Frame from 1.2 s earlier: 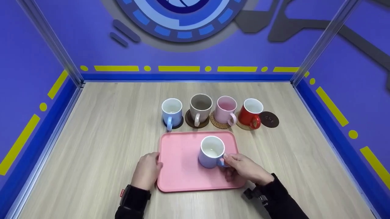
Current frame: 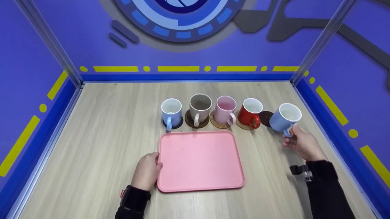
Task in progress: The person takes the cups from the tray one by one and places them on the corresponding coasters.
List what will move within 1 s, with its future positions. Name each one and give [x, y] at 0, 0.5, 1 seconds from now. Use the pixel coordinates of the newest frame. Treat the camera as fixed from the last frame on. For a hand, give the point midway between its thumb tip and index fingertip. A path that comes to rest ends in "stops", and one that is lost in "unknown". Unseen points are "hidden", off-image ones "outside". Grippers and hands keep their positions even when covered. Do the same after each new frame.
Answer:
light blue mug with white interior: [285, 118] [276, 112] [275, 112]
right hand: [293, 132] [281, 124] [280, 124]

